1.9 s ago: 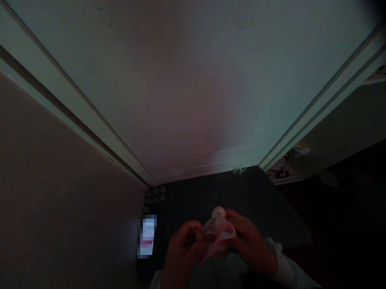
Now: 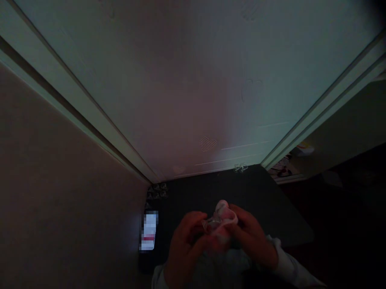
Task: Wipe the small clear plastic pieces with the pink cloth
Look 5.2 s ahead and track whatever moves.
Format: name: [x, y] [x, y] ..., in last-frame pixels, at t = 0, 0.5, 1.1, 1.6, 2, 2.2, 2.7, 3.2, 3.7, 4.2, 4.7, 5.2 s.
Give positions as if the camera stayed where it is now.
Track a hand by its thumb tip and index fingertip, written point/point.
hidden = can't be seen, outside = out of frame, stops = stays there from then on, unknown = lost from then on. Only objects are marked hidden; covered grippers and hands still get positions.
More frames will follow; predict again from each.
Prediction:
pink and white cloth: [223, 224] [220, 229] [220, 225] [220, 226] [215, 228] [216, 225] [217, 226] [219, 220] [218, 217] [214, 219] [206, 222] [207, 222]
small clear plastic piece: [210, 225] [204, 230] [206, 225] [203, 226] [201, 228] [201, 227] [203, 229] [210, 223] [212, 221] [204, 222] [202, 226] [200, 229]
left hand: [208, 233]/[205, 217] [197, 223]/[202, 227] [207, 235]/[202, 219] [199, 224]/[202, 223] [193, 211]/[201, 237] [194, 217]/[202, 220] [198, 221]/[202, 228] [205, 222]/[213, 225] [209, 221]/[211, 213] [208, 224]/[204, 209] [198, 226]/[200, 208] [196, 224]/[194, 204]
right hand: [223, 221]/[220, 226] [224, 228]/[219, 238] [223, 220]/[220, 225] [224, 227]/[218, 234] [218, 228]/[219, 241] [222, 223]/[216, 228] [221, 228]/[217, 236] [221, 225]/[221, 229] [213, 234]/[216, 211] [211, 232]/[209, 221] [208, 235]/[199, 220] [214, 241]/[206, 217]

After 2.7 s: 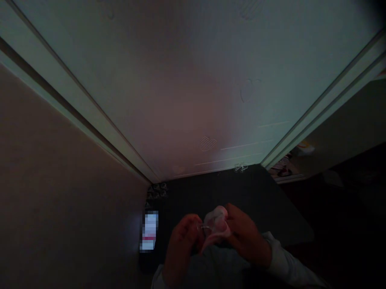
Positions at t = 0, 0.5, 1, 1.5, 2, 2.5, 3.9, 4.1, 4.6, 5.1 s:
pink and white cloth: [217, 226] [219, 220] [218, 217] [214, 219] [206, 222] [207, 222] [209, 219] [212, 213] [212, 209] [217, 216]
small clear plastic piece: [203, 229] [210, 223] [212, 220] [204, 222] [202, 225] [200, 229] [203, 225] [207, 219] hidden hidden
left hand: [198, 221]/[202, 228] [205, 221]/[213, 225] [209, 220]/[211, 213] [208, 224]/[204, 208] [198, 226]/[200, 207] [196, 223]/[194, 203] [208, 232]/[207, 220] [206, 231]/[209, 219] [210, 233]/[218, 222] [214, 239]/[222, 226]
right hand: [221, 228]/[217, 236] [220, 225]/[221, 229] [212, 233]/[215, 211] [211, 232]/[209, 220] [208, 234]/[199, 219] [213, 240]/[205, 217] [212, 220]/[199, 210] [214, 217]/[201, 202] [217, 206]/[212, 203] [214, 204]/[211, 217]

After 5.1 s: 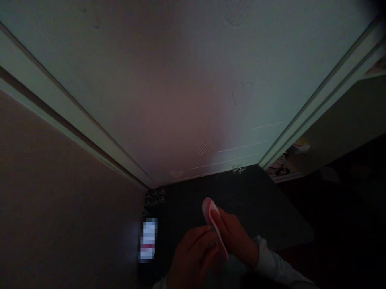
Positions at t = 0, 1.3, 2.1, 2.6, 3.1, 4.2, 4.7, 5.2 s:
pink and white cloth: [215, 223] [211, 219] [210, 224] [211, 223] [209, 227] [215, 239] [215, 230] [213, 225]
small clear plastic piece: hidden [195, 226] [197, 224] [198, 230] [204, 233] [203, 242] [203, 236] [204, 233]
left hand: [213, 248]/[220, 234] [199, 231]/[197, 220] [197, 228]/[196, 219] [202, 232]/[202, 221] [204, 238]/[212, 229] [211, 248]/[209, 239] [207, 239]/[207, 234] [206, 236]/[206, 230]
right hand: [212, 211]/[210, 224] [221, 206]/[217, 220] [220, 214]/[214, 221] [219, 220]/[212, 222] [211, 230]/[209, 222] [221, 243]/[207, 234] [214, 221]/[198, 219] [216, 218]/[203, 221]

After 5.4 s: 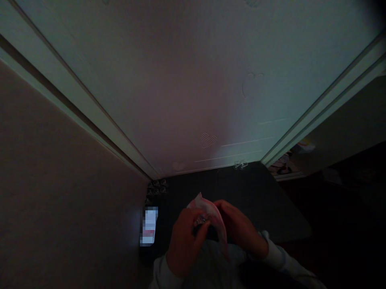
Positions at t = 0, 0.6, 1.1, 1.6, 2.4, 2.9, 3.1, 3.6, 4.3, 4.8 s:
pink and white cloth: [212, 214] [220, 233] [220, 241] [218, 238] [209, 214] [208, 220] [209, 223] [201, 217] [197, 216] [202, 228]
small clear plastic piece: [202, 219] [207, 234] [207, 241] [204, 233] [200, 218] [199, 221] [200, 219] [188, 217] hidden hidden
left hand: [205, 222]/[205, 217] [216, 240]/[211, 233] [219, 249]/[218, 239] [214, 243]/[210, 224] [197, 213]/[203, 210] [200, 217]/[207, 212] [201, 214]/[208, 211] [183, 208]/[191, 212] [193, 211]/[196, 217] [193, 210]/[194, 223]
right hand: [218, 205]/[208, 210] [211, 236]/[210, 234] [210, 239]/[218, 248] [208, 234]/[218, 241] [215, 224]/[210, 223] [211, 229]/[210, 229] [212, 228]/[209, 227] [208, 226]/[205, 230] [207, 229]/[196, 229] [207, 231]/[203, 237]

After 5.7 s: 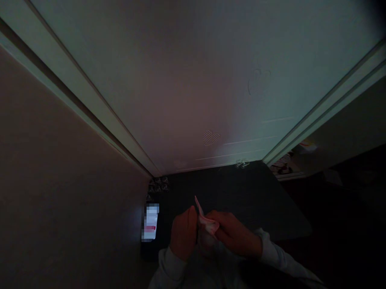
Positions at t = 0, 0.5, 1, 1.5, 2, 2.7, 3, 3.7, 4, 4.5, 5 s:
pink and white cloth: [207, 227] [211, 240] [210, 222] [210, 209] [205, 215] [214, 232] [213, 227] [208, 213] [208, 212] [212, 218] [216, 223]
small clear plastic piece: hidden [204, 228] [202, 231] [200, 220] [202, 222] [205, 224] [204, 219] [200, 215] [203, 215] [204, 215] [207, 219]
left hand: [196, 217]/[198, 216] [192, 216]/[199, 225] [194, 221]/[199, 229] [192, 213]/[198, 219] unknown
right hand: [209, 225]/[203, 230] [211, 234]/[212, 233] unknown

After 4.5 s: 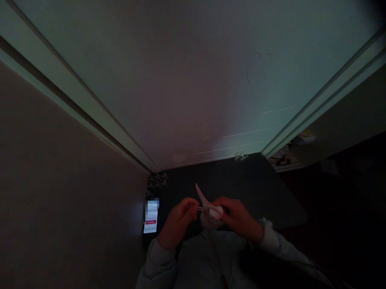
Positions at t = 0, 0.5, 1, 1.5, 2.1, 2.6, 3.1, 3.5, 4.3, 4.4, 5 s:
pink and white cloth: [209, 211] [213, 216] [218, 222] [214, 207] [216, 212] [218, 221] [213, 213] [213, 214] [215, 217] [213, 214] [209, 210]
left hand: [197, 205]/[200, 208] [200, 216]/[203, 207] [202, 224]/[205, 212] [195, 208]/[197, 196] [201, 214]/[204, 203] [200, 215]/[203, 202] [195, 206]/[198, 198] [197, 210]/[196, 196] [199, 215]/[199, 205] [198, 212]/[196, 199] [198, 211]/[198, 203]
right hand: [213, 212]/[208, 212] [213, 214]/[212, 214] [217, 217]/[217, 215] [214, 212]/[210, 211] [215, 212]/[212, 211] [215, 214]/[210, 207] [214, 217]/[211, 208] [213, 214]/[210, 208] [214, 215]/[212, 208] [213, 215]/[213, 209] [209, 215]/[204, 211]

